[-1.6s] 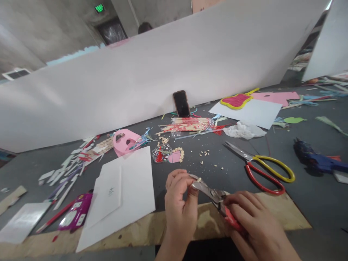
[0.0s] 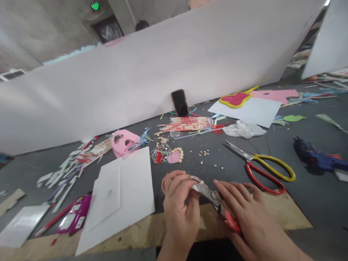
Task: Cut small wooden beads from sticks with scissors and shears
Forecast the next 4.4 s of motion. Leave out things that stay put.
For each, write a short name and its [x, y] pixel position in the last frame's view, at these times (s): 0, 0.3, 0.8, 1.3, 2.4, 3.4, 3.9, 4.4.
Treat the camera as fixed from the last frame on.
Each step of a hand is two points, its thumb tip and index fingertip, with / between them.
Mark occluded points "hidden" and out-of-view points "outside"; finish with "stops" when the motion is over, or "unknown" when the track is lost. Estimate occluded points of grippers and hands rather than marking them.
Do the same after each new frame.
short wooden stick piece: [200, 182] [197, 184] [199, 181] [196, 182] [201, 184] [199, 182] [188, 180] [189, 181]
left hand: [194, 186]/[200, 187] [194, 187]/[200, 191] [195, 184]/[201, 187] [193, 185]/[199, 188] [202, 187]/[204, 194] [199, 184]/[201, 185] [185, 182]/[189, 189] [185, 183]/[189, 191]
right hand: [232, 218]/[213, 184] [230, 219]/[212, 184] [228, 216]/[212, 190] [230, 217]/[209, 184] [234, 222]/[227, 217] [230, 212]/[212, 180] [220, 200]/[219, 200] [221, 208]/[227, 225]

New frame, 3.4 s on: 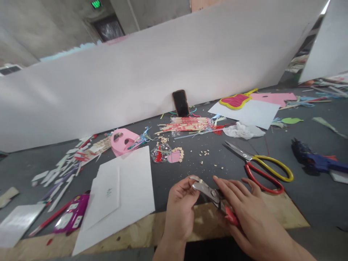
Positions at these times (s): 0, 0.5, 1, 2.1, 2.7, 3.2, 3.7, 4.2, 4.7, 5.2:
red-handled pruning shears: [220, 202] [217, 198] [219, 201] [212, 191] [212, 191] [212, 191] [212, 194] [224, 182] [228, 185] [226, 191]
short wooden stick piece: [200, 181] [189, 178] [190, 180] hidden hidden hidden [182, 184] [191, 187] [198, 180] [196, 173]
left hand: [201, 182]/[202, 183] [186, 181]/[190, 187] [187, 181]/[191, 189] [199, 188]/[210, 192] [216, 195]/[214, 206] [219, 194]/[217, 209] [179, 183]/[180, 183] [188, 185]/[192, 187] [196, 179]/[199, 181] [195, 173]/[196, 175]
right hand: [230, 210]/[212, 179] [221, 199]/[220, 199] [222, 207]/[228, 223] [210, 188]/[223, 206] [215, 193]/[227, 207] [221, 200]/[229, 216] [220, 203]/[218, 191] [223, 188]/[235, 197] [226, 192]/[235, 200] [226, 197]/[233, 206]

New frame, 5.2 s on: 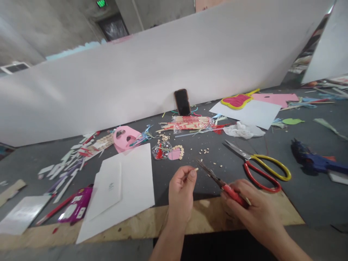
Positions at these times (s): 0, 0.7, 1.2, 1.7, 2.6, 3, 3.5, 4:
red-handled pruning shears: [224, 187] [218, 191] [216, 195] [212, 196] [213, 194] [213, 195] [213, 190] [212, 191]
left hand: [194, 169]/[196, 172] [190, 169]/[192, 171] [190, 171]/[191, 177] [188, 173]/[193, 176] [190, 172]/[194, 176] [191, 172]/[194, 182] [193, 171]/[194, 173] [186, 171]/[190, 172]
right hand: [224, 193]/[230, 201] [222, 198]/[221, 198] [222, 204]/[221, 205] [221, 205]/[220, 206] [220, 202]/[212, 178] [220, 203]/[210, 181] [222, 198]/[211, 177] [218, 197]/[211, 175]

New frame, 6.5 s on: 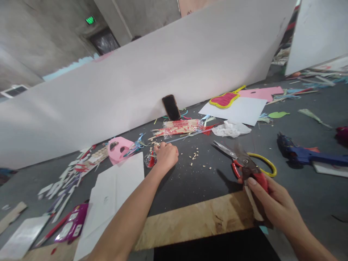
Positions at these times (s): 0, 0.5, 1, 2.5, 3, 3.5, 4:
left hand: [177, 153]/[178, 157] [191, 150]/[200, 148] [193, 158]/[192, 159] [187, 166]/[190, 166] [180, 155]/[184, 156] [188, 156]/[195, 156] [216, 167]/[214, 166]

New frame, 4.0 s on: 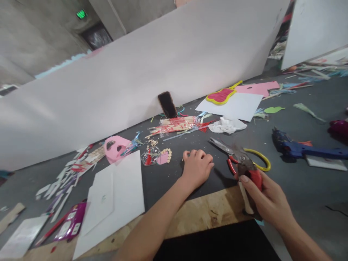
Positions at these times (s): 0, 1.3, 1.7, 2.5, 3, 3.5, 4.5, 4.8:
red-handled pruning shears: [247, 170] [246, 170] [246, 170] [236, 163] [224, 150] [237, 146] [230, 155] [232, 159]
left hand: [212, 163]/[210, 162] [195, 157]/[195, 160] [183, 152]/[184, 155] unknown
right hand: [241, 176]/[240, 179] [241, 175]/[238, 177] [240, 176]/[242, 181] [230, 170]/[231, 169] [222, 155]/[224, 149] [234, 151]/[239, 146] [231, 158]/[231, 154] [233, 164]/[232, 159]

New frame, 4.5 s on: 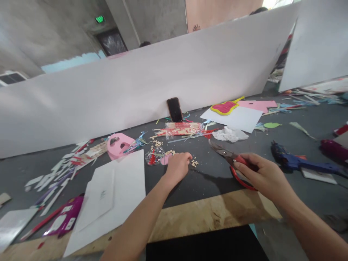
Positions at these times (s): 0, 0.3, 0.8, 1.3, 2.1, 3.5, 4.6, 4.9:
red-handled pruning shears: [235, 160] [236, 164] [237, 168] [241, 172] [230, 177] [208, 172] [193, 175] [195, 176]
short wooden stick piece: hidden hidden hidden hidden [196, 163] [222, 192] [211, 195] [213, 197]
left hand: [188, 161]/[192, 160] [190, 160]/[196, 161] [190, 156]/[197, 154] [192, 160]/[194, 163] [196, 161]/[197, 165] [220, 189]/[221, 194] [211, 196]/[212, 197] [210, 197]/[213, 199]
right hand: [235, 162]/[235, 160] [238, 168]/[236, 165] [237, 171]/[235, 167] [241, 175]/[239, 173] [234, 184]/[233, 175] [216, 175]/[213, 172] unknown

